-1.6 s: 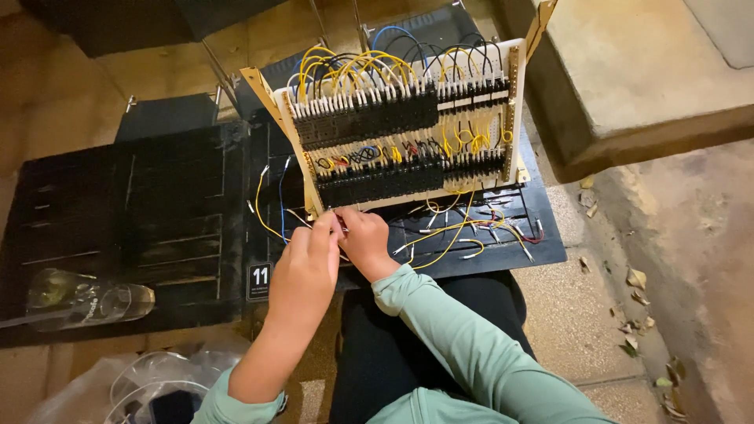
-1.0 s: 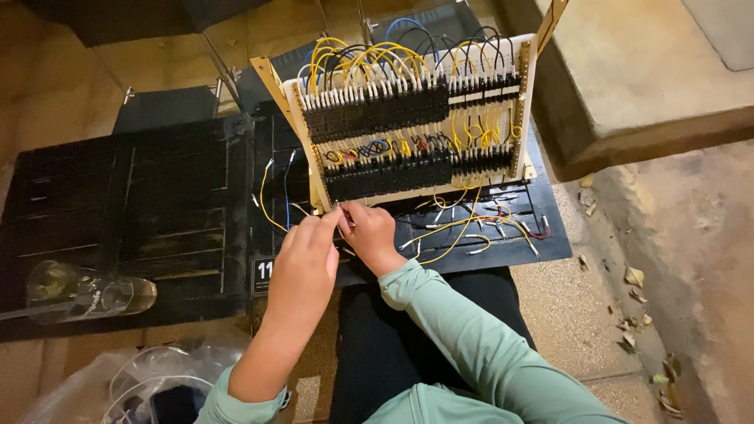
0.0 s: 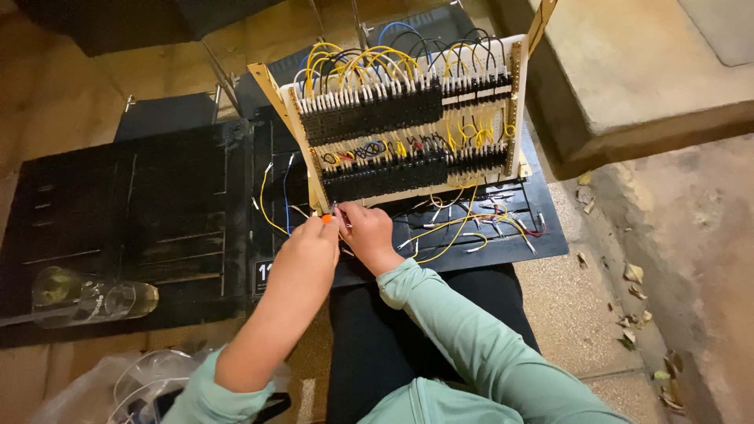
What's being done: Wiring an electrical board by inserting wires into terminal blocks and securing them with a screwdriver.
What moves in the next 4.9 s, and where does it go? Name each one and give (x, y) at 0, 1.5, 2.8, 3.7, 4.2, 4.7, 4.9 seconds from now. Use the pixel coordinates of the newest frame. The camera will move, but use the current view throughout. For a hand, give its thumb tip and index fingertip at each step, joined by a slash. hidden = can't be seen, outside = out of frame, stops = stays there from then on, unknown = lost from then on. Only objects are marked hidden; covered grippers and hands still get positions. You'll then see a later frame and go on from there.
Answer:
orange and blue screwdriver: (326, 220) (280, 250) hidden (329, 228) (328, 225) (330, 223) (334, 222)
left hand: (334, 239)/(333, 229) (286, 264)/(270, 243) (335, 235)/(339, 226) (332, 232)/(325, 204) (337, 246)/(347, 207) (341, 240)/(345, 212) (336, 230)/(329, 206)
right hand: (337, 212)/(342, 210) (337, 211)/(342, 210) (344, 215)/(347, 217) (339, 217)/(345, 216) (344, 215)/(344, 216) (351, 217)/(344, 209) (343, 223)/(343, 219)

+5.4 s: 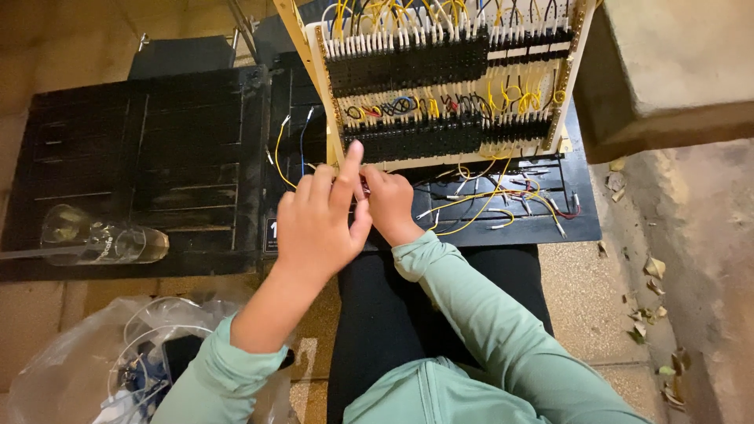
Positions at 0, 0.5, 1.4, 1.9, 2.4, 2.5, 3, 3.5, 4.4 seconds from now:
orange and blue screwdriver: hidden hidden (351, 177) (333, 177) (315, 176) (317, 181) (319, 186) (327, 185) (335, 183)
left hand: (363, 197)/(359, 147) (355, 195)/(358, 162) (359, 189)/(349, 149) (355, 192)/(357, 164) (298, 188)/(301, 182) (300, 192)/(306, 190) (302, 195)/(306, 194) (309, 194)/(313, 194) (328, 187)/(326, 188)

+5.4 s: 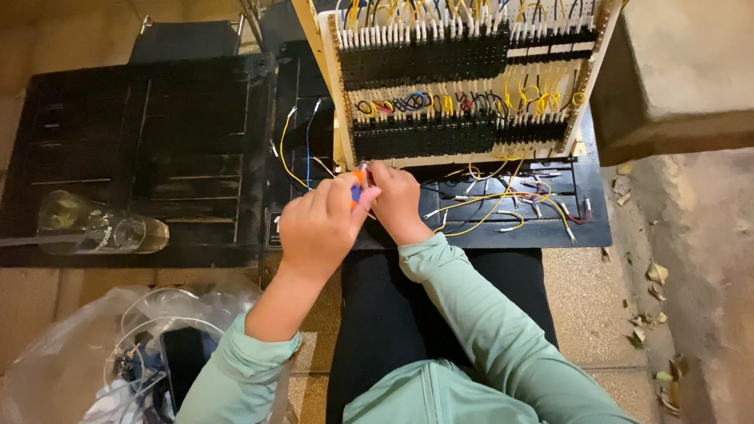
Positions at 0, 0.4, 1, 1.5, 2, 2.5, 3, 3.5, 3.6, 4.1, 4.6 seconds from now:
orange and blue screwdriver: (358, 181) (343, 179) (340, 179) (347, 173) (353, 177) (355, 171) (357, 171) (337, 174) (340, 175) (346, 176) (347, 174)
left hand: (369, 195)/(347, 180) (355, 186)/(330, 182) (350, 183)/(330, 182) (356, 180)/(340, 177) (360, 187)/(346, 176) (359, 187)/(355, 176) (359, 181)/(354, 157) (340, 181)/(331, 172) (342, 183)/(332, 173) (347, 183)/(339, 181) (349, 178)/(341, 178)

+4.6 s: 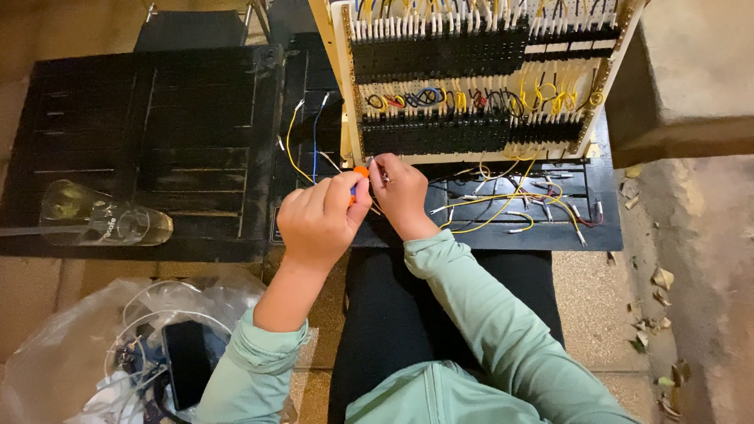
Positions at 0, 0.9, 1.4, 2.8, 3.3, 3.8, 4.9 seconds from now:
thin wire with white end sleeves: (383, 174) (382, 175) (383, 178) (382, 174) (384, 175) (385, 175) (399, 188)
left hand: (361, 179)/(353, 178) (374, 180)/(372, 136) (377, 193)/(388, 159) (377, 188)/(373, 135) (372, 181)/(372, 157) (370, 188)/(376, 177) (352, 187)/(339, 175)
right hand: (373, 162)/(376, 166) (370, 163)/(375, 161) (375, 165)/(382, 173) (373, 159)/(376, 161) (373, 162)/(378, 164) (377, 164)/(378, 163) (401, 186)/(400, 178)

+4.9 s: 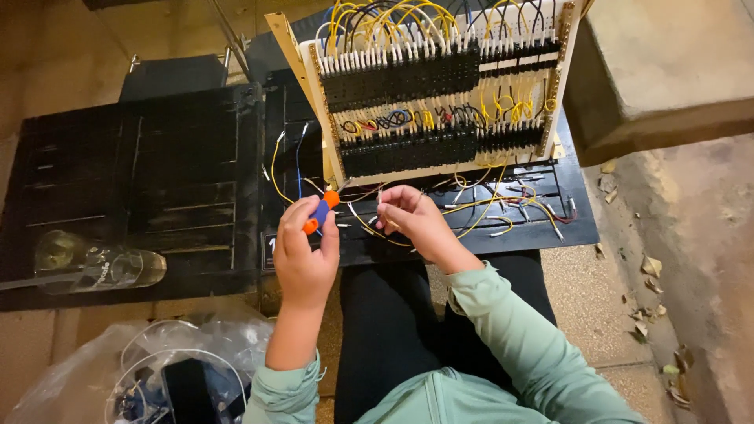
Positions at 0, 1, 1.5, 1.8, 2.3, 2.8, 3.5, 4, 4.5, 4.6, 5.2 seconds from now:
orange and blue screwdriver: (328, 203) (335, 200) (340, 195) (346, 196) (342, 194) (336, 194) (333, 196) (329, 193) (323, 201) (324, 200) (331, 195)
thin wire with white end sleeves: (379, 208) (357, 203) (356, 196) (356, 196) (356, 195) (355, 195) stops
left hand: (330, 213)/(316, 204) (339, 208)/(329, 182) (352, 210)/(336, 163) (356, 208)/(343, 166) (357, 210)/(356, 188) (344, 199)/(327, 178) (344, 199)/(325, 185) (325, 198)/(317, 195) (313, 202)/(309, 208) (314, 201)/(312, 207) (328, 198)/(321, 208)
right hand: (381, 207)/(379, 199) (353, 197)/(353, 195) (353, 194)/(353, 191) (349, 194)/(352, 190) (352, 197)/(355, 195) (350, 193)/(351, 194) (349, 191)/(350, 191) (349, 194)/(350, 194) (350, 192)/(351, 192) (351, 191)/(352, 192) (348, 189)/(347, 188)

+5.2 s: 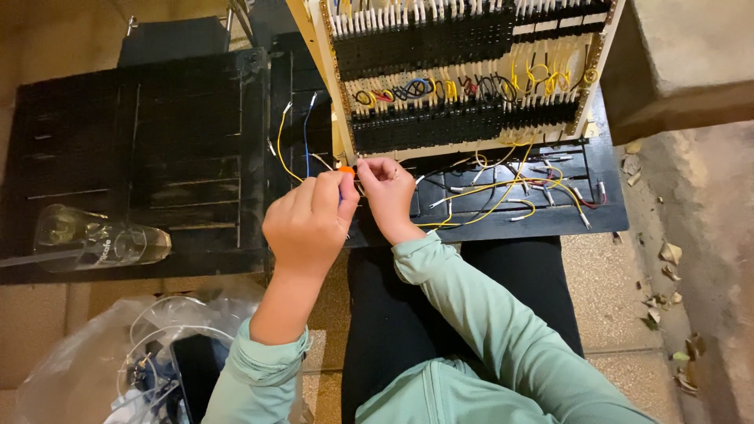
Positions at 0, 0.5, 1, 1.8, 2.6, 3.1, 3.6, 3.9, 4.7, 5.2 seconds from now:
left hand: (342, 176)/(334, 186) (361, 174)/(341, 158) (354, 195)/(353, 143) (360, 177)/(354, 142) (359, 174)/(340, 135) (358, 194)/(377, 162) (346, 173)/(345, 147) (362, 186)/(371, 171) (352, 194)/(363, 160) (351, 199)/(368, 169)

